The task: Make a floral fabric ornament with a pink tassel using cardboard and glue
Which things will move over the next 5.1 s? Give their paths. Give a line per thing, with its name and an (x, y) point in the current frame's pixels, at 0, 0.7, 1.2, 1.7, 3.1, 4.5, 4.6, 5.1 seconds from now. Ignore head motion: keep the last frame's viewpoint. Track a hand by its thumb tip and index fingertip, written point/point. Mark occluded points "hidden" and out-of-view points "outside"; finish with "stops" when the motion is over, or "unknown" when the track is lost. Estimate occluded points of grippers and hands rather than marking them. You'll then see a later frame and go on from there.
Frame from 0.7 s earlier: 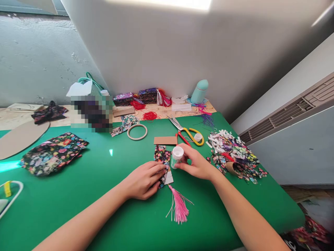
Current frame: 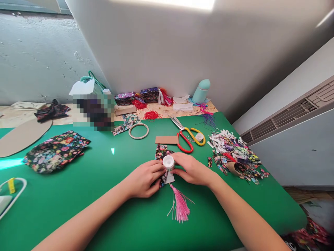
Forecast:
white and green glue stick: (169, 165) (167, 161) (166, 162) (167, 162) (170, 162) (170, 161) (170, 162) (176, 156)
right hand: (172, 170)/(164, 162) (170, 169)/(164, 160) (170, 169)/(163, 160) (171, 169)/(163, 160) (173, 168)/(164, 160) (173, 169)/(163, 159) (173, 168)/(164, 158) (177, 164)/(170, 155)

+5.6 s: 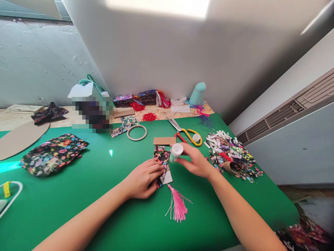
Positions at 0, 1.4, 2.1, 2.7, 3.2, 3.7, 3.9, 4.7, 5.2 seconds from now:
white and green glue stick: (176, 153) (200, 130) stops
brown cardboard strip: (165, 141) (165, 141) (165, 141) (164, 141) (166, 144) (173, 146) (174, 154) (196, 188) (197, 190)
left hand: (156, 182)/(168, 174) (153, 175)/(166, 166) (153, 173)/(164, 169) (156, 178)/(168, 171) (155, 174)/(166, 171) (156, 178)/(168, 170) (155, 176)/(165, 172) (157, 178)/(169, 170) (157, 178)/(169, 171)
right hand: (176, 160)/(171, 150) (199, 133)/(200, 127) (196, 135)/(224, 120) (176, 148)/(168, 140) (177, 146)/(171, 142) (182, 147)/(180, 144) (177, 157)/(179, 152) (172, 169)/(174, 172) (176, 170)/(177, 173)

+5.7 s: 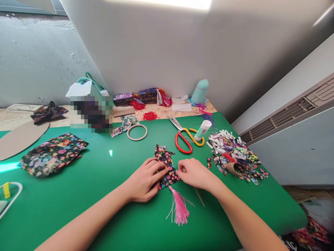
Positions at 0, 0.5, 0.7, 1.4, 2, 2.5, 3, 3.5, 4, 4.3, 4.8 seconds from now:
brown cardboard strip: (198, 194) (178, 161) (175, 163) (179, 166) (178, 165) (176, 164) (178, 161) (179, 162) (179, 163) (178, 162) (178, 165)
left hand: (158, 183)/(172, 171) (157, 188)/(169, 176) (156, 184)/(166, 177) (157, 183)/(166, 177) (157, 182)/(166, 177) (158, 183)/(170, 173) (158, 183)/(170, 173) (158, 183)/(169, 173) (157, 185)/(170, 174) (158, 187)/(171, 176) (159, 189)/(166, 179)
right hand: (179, 171)/(183, 175) (178, 159)/(180, 161) (176, 161)/(177, 163) (181, 164)/(181, 164) (183, 163)/(182, 163) (181, 162)/(180, 163) (182, 159)/(181, 161) (183, 160)/(182, 160) (182, 161)/(181, 161) (181, 160)/(182, 160) (183, 163)/(181, 163)

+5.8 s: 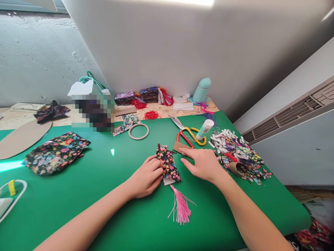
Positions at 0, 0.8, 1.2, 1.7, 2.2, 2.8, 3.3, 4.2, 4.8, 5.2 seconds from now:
left hand: (161, 175)/(164, 178) (158, 173)/(168, 164) (158, 175)/(171, 172) (157, 177)/(169, 174) stops
right hand: (183, 158)/(179, 150) (173, 166)/(172, 166) (172, 163)/(169, 164) (168, 172)/(166, 175) (165, 174)/(164, 176) (165, 173)/(164, 175) (165, 175)/(164, 178) (163, 171)/(165, 174) stops

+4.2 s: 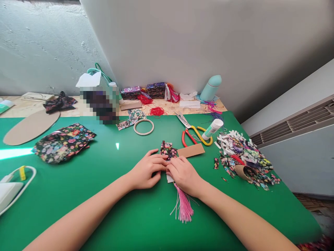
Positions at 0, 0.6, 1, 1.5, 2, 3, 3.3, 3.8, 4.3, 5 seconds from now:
right hand: (167, 168)/(169, 171) (169, 169)/(169, 172) (168, 169)/(169, 172) (167, 169)/(169, 171) (179, 161)/(177, 164) (244, 140)/(240, 138) (245, 133)/(242, 134) (175, 173)/(172, 175) (171, 175)/(168, 180) (170, 175)/(167, 179)

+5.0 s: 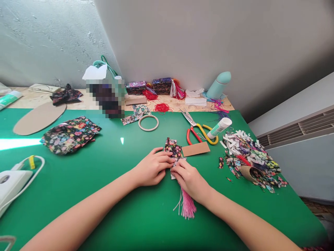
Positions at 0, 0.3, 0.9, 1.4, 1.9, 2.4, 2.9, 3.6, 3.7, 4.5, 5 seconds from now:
right hand: (174, 171)/(171, 176) (173, 171)/(170, 175) (175, 171)/(172, 175) (173, 170)/(171, 172) (176, 169)/(173, 173) (198, 151)/(195, 154) (245, 138)/(241, 137) (177, 173)/(175, 177) (175, 174)/(173, 177) (174, 173)/(172, 176) (174, 171)/(174, 175)

